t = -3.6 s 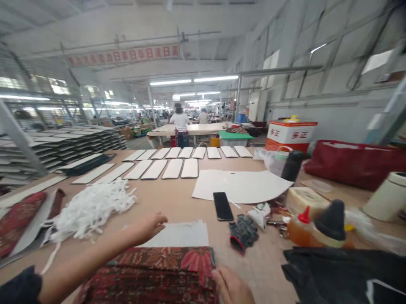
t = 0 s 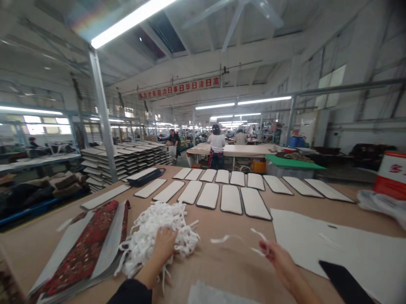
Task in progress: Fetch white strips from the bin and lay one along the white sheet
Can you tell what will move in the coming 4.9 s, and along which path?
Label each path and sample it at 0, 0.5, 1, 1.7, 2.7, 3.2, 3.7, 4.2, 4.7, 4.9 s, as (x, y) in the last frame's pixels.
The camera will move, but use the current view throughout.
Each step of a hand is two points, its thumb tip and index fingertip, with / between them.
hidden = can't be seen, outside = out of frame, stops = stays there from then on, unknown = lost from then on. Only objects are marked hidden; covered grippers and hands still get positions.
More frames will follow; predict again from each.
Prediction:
white fabric strip: (244, 243) (261, 268) (254, 283) (250, 285) outside (242, 285) outside outside stops
left hand: (173, 243)/(176, 232) (265, 278)/(267, 279) (225, 265)/(224, 265) (204, 262)/(202, 263) (209, 277)/(209, 263) (254, 292)/(249, 275) (206, 290)/(203, 296) (199, 286)/(200, 293) stops
right hand: (263, 239)/(258, 244) (266, 275)/(261, 276) outside/(285, 301) outside outside (246, 276)/(243, 281) outside outside stops

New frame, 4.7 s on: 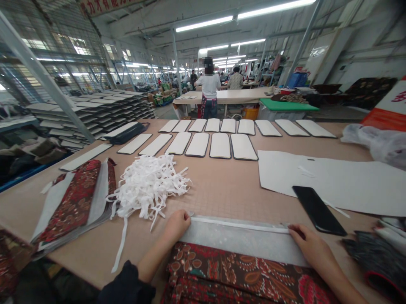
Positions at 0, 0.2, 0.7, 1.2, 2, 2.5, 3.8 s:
left hand: (186, 220)/(187, 222) (187, 219)/(189, 221) (193, 227)/(205, 218) (199, 226)/(216, 221) (219, 228)/(233, 224) (195, 226)/(203, 220) (276, 230)/(276, 228)
right hand: (292, 230)/(289, 229) (292, 230)/(290, 229) (292, 226)/(290, 227) (292, 226)/(289, 227) (291, 228)/(284, 225) (298, 241)/(284, 235) (305, 236)/(302, 237)

